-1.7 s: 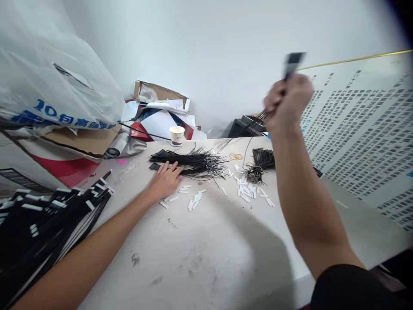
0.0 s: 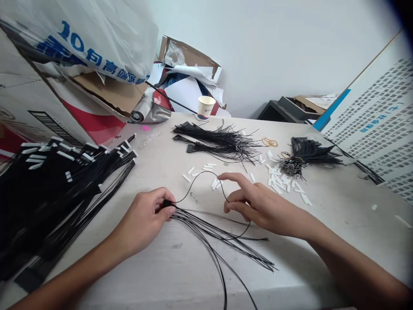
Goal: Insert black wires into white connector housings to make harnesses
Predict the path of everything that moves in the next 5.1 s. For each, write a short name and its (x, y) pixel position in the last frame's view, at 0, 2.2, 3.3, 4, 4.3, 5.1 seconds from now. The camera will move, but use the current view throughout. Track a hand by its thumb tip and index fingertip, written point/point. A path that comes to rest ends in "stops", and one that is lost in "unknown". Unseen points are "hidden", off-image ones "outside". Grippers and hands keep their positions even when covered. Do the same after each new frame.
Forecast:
black wire bundle with black end housing: (213, 231) (205, 212) (195, 223) (225, 225) (232, 224) (229, 229)
small white connector housing: (186, 178) (186, 178) (186, 178) (186, 178) (187, 177) (136, 165)
narrow black ribbon harness: (71, 217) (71, 217) (71, 217) (71, 217) (71, 217) (85, 194)
left hand: (176, 207)/(175, 207) (169, 194)/(173, 190) (173, 206)/(179, 205) (176, 204)/(185, 206) (177, 185)/(188, 181) (135, 168)/(139, 164)
right hand: (233, 204)/(218, 181) (263, 281)/(247, 278) (192, 206)/(196, 212) (297, 212)/(296, 211) (275, 203)/(268, 205) (225, 175)/(220, 179)

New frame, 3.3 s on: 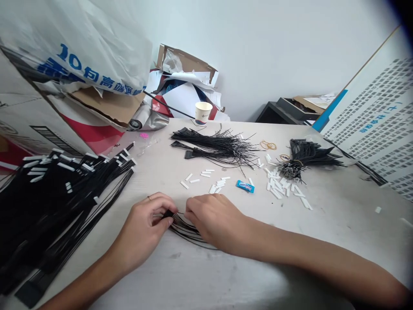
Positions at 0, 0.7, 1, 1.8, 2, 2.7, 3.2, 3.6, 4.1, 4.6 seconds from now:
black wire bundle with black end housing: (194, 232) (222, 236) (226, 237) (225, 241) (221, 239) (221, 239) (213, 244) (212, 243) (208, 236) (209, 238)
small white connector housing: (185, 184) (185, 184) (185, 185) (134, 175) (142, 178) (163, 187) (180, 194) (183, 198) (156, 191) (188, 204)
narrow black ribbon harness: (68, 231) (68, 231) (68, 231) (85, 206) (89, 200) (89, 202) (90, 204) (90, 204) hidden hidden
left hand: (172, 215)/(177, 214) (174, 213)/(183, 215) (176, 194)/(187, 189) (133, 179)/(138, 175) (89, 193)/(92, 197) unknown
right hand: (190, 215)/(194, 221) (290, 224)/(288, 224) (268, 215)/(261, 217) (220, 185)/(215, 189) (215, 190)/(212, 195) (214, 187)/(211, 181) (201, 202)/(204, 207) (195, 197)/(200, 199) (196, 197)/(201, 199) (197, 210)/(204, 211)

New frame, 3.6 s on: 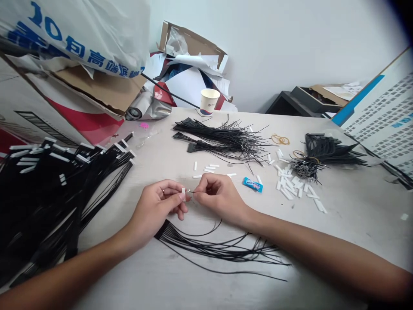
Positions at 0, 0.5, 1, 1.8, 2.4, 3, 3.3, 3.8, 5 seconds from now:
black wire bundle with black end housing: (213, 248) (209, 241) (210, 243) (212, 247) stops
small white connector housing: (183, 195) (154, 184) (189, 200) (187, 207) stops
left hand: (189, 194)/(188, 194) (159, 186)/(156, 185) (192, 200)/(190, 202) (192, 205)/(189, 203) (192, 204)/(190, 200) (190, 205)/(190, 201) stops
right hand: (196, 196)/(202, 198) (197, 195)/(203, 198) (198, 210)/(206, 212) (196, 209)/(202, 211) (199, 208)/(205, 208) (193, 202)/(199, 201) (195, 196)/(197, 198) (196, 193)/(199, 193) (199, 205)/(204, 206)

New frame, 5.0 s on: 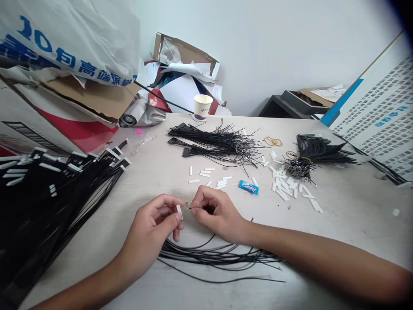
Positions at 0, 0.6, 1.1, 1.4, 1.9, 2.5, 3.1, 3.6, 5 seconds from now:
left hand: (183, 212)/(183, 207) (183, 212)/(184, 206) (186, 212)/(181, 215) (187, 213)/(183, 207) (183, 211)/(184, 205) (182, 211)/(182, 205) (183, 214)/(183, 206) (183, 214)/(182, 206) (180, 210)/(178, 204)
right hand: (194, 212)/(199, 212) (190, 213)/(197, 214) (189, 212)/(193, 213) (189, 215)/(194, 217) (193, 222)/(196, 223) (194, 224)/(197, 225) (194, 224)/(197, 225) (193, 224)/(195, 226) (189, 216)/(191, 219)

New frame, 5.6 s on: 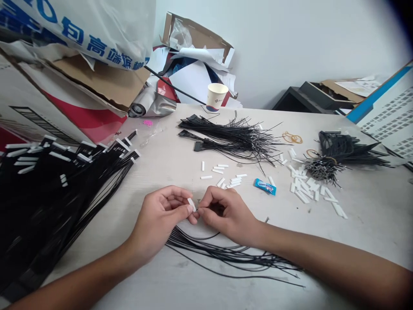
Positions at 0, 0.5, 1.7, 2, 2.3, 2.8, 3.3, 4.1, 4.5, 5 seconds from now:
black wire bundle with black end housing: (221, 252) (202, 235) (207, 239) (207, 238) (206, 239) (223, 242) (231, 232) (228, 232) stops
small white connector housing: (192, 205) (178, 187) (181, 193) (181, 193) (184, 196) (184, 197) (188, 185) (199, 187) stops
left hand: (196, 206)/(192, 200) (182, 187)/(176, 185) (184, 196)/(180, 192) (182, 196)/(179, 192) (186, 196)/(183, 194) (186, 197)/(184, 196) (192, 188)/(188, 182) (201, 189)/(202, 182) stops
right hand: (201, 211)/(204, 216) (208, 213)/(204, 214) (196, 224)/(196, 224) (195, 224)/(194, 224) (211, 225)/(210, 232) (256, 222)/(254, 227) (258, 155)/(247, 157) (215, 195)/(215, 194) stops

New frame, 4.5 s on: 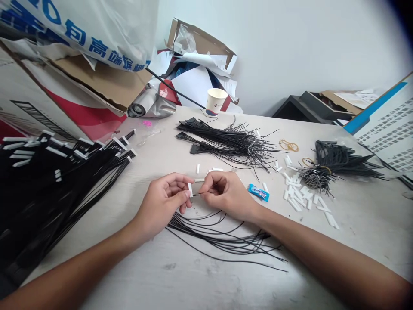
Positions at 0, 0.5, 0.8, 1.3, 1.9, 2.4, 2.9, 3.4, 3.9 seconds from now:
black wire bundle with black end housing: (214, 239) (215, 238) (216, 239) (204, 227) (207, 228) (209, 231) stops
small white connector housing: (190, 190) (190, 191) (189, 192) (177, 182) (182, 186) (182, 187) (185, 189) (187, 191) (186, 193)
left hand: (192, 192)/(193, 185) (192, 192)/(193, 185) (193, 192)/(191, 186) (180, 183)/(177, 178) (185, 186)/(181, 182) (184, 188)/(183, 183) (186, 191)/(188, 185) (186, 193)/(190, 186) (188, 193)/(188, 189)
right hand: (206, 199)/(206, 197) (204, 199)/(205, 198) (201, 198)/(201, 198) (196, 218)/(194, 225) (261, 229)/(264, 247) (263, 164)/(252, 169) (201, 188)/(198, 195) (202, 195)/(199, 205) (199, 198)/(197, 207)

